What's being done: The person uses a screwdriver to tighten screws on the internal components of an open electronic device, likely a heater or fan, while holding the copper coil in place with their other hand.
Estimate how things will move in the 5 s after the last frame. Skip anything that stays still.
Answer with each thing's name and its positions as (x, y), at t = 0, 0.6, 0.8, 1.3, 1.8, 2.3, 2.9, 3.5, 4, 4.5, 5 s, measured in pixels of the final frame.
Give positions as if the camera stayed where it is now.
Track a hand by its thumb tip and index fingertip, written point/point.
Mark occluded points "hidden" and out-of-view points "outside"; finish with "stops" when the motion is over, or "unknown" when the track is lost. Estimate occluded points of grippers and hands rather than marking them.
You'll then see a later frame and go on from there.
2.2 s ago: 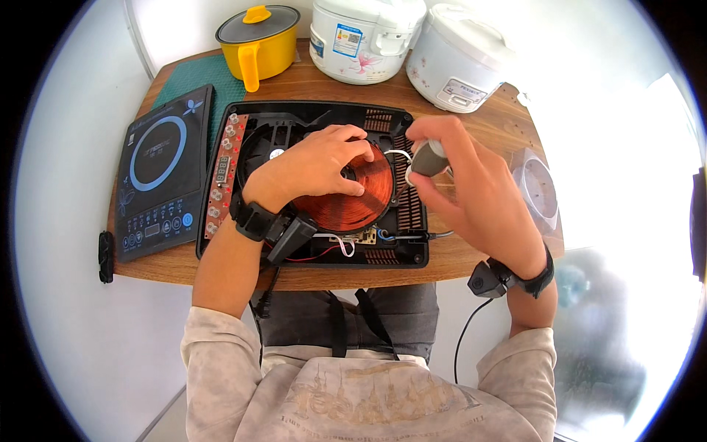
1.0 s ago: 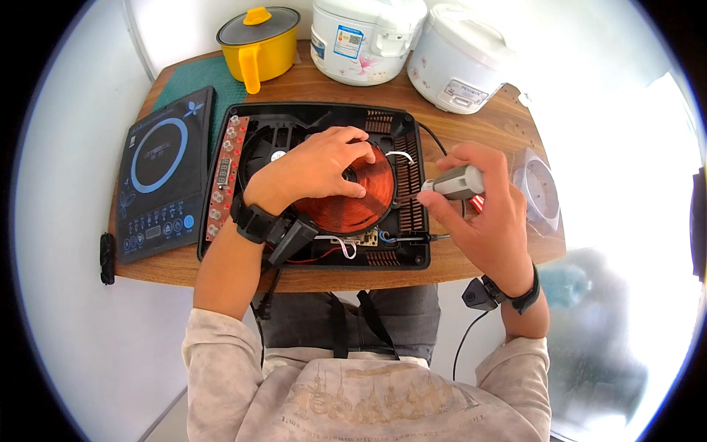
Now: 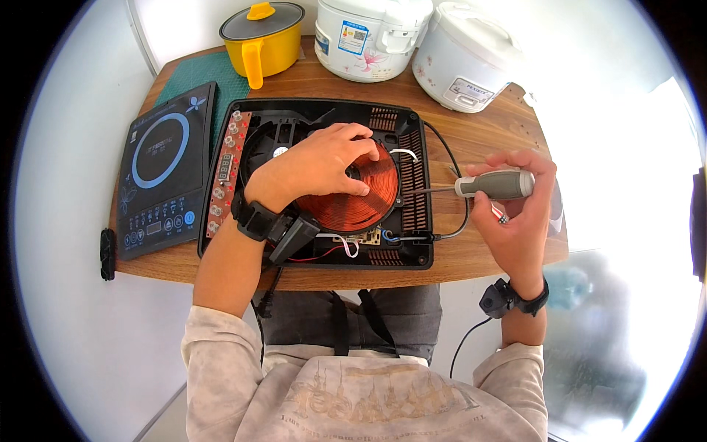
grey-handled screwdriver: (474, 187) (462, 195) (457, 198) (458, 201) (470, 187) (465, 164) (455, 147) (431, 150) (418, 165) (425, 172) (428, 172)
right hand: (478, 193)/(506, 156) (464, 209)/(483, 179) (463, 213)/(479, 185) (464, 212)/(482, 188) (475, 174)/(495, 160) (469, 139)/(487, 132) (445, 124)/(471, 105) (420, 147)/(440, 99) (418, 178)/(416, 139) (422, 181)/(433, 156) (437, 178)/(438, 140)

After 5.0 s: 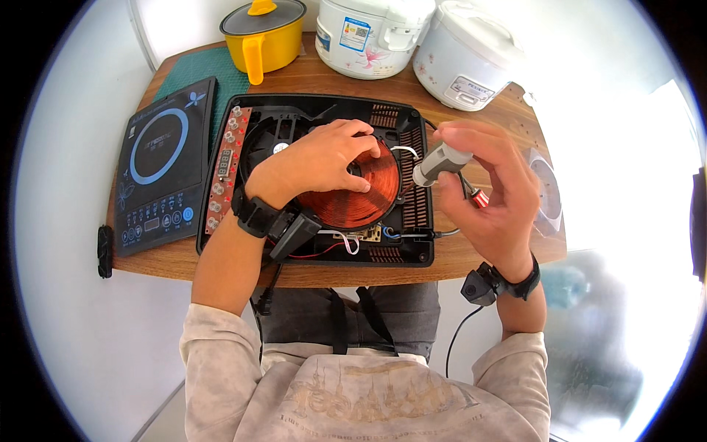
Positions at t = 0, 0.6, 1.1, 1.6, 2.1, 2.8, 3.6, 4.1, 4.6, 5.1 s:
grey-handled screwdriver: (432, 169) (448, 174) (472, 178) (461, 146) (461, 144) (450, 144) (418, 174) (432, 166) (441, 167) (460, 174)
right hand: (440, 176)/(443, 137) (445, 186)/(461, 136) (479, 167)/(504, 124) (470, 127)/(487, 98) (469, 129)/(485, 98) (450, 129)/(467, 87) (427, 182)/(422, 140) (442, 172)/(446, 140) (449, 167)/(463, 146) (451, 175)/(472, 134)

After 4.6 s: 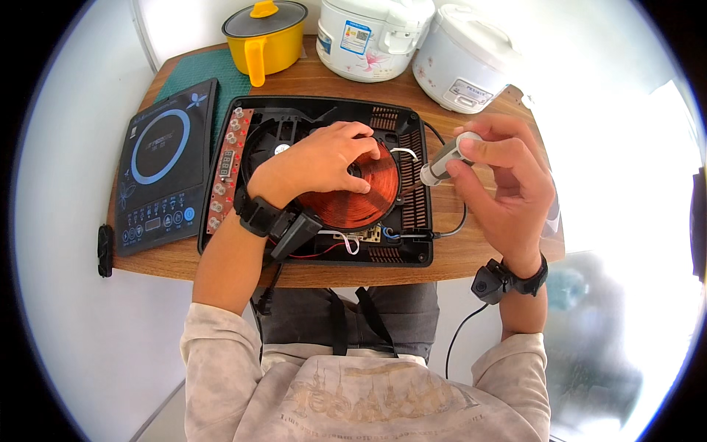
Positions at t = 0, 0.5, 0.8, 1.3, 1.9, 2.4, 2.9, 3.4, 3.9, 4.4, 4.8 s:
grey-handled screwdriver: (440, 168) (458, 174) (475, 182) (489, 176) (489, 144) (482, 160) (464, 164) (464, 162) stops
left hand: (364, 188)/(370, 159) (363, 187)/(370, 159) (362, 186)/(370, 158) (380, 207)/(394, 179) (386, 212)/(393, 195) (385, 198)/(397, 179) (365, 190)/(369, 177) (364, 209)/(373, 181) (362, 204)/(375, 169) stops
right hand: (447, 168)/(461, 147) (449, 176)/(470, 136) (471, 181)/(502, 146) (496, 172)/(526, 143) (503, 132)/(521, 114) (498, 145)/(513, 123) (470, 143)/(489, 123) (471, 139)/(492, 122) (475, 136)/(497, 120) (472, 137)/(493, 121) (468, 137)/(490, 119)

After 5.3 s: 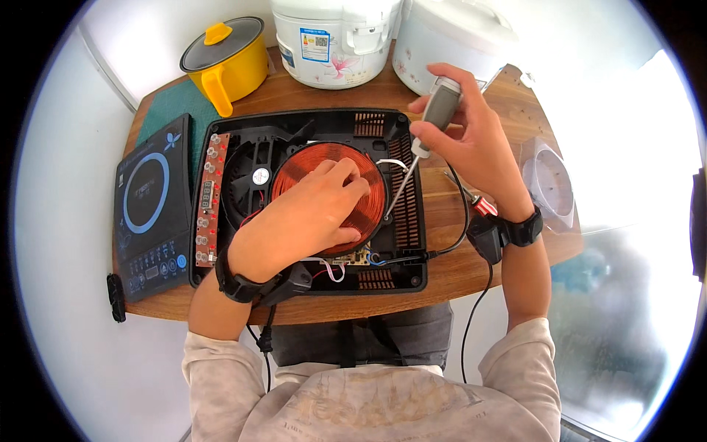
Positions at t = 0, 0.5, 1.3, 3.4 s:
grey-handled screwdriver: (423, 144) (394, 156) (367, 187) (471, 159)
right hand: (415, 127)/(430, 73) (381, 139)/(376, 76) (379, 200)/(341, 147) (477, 138)/(493, 117)

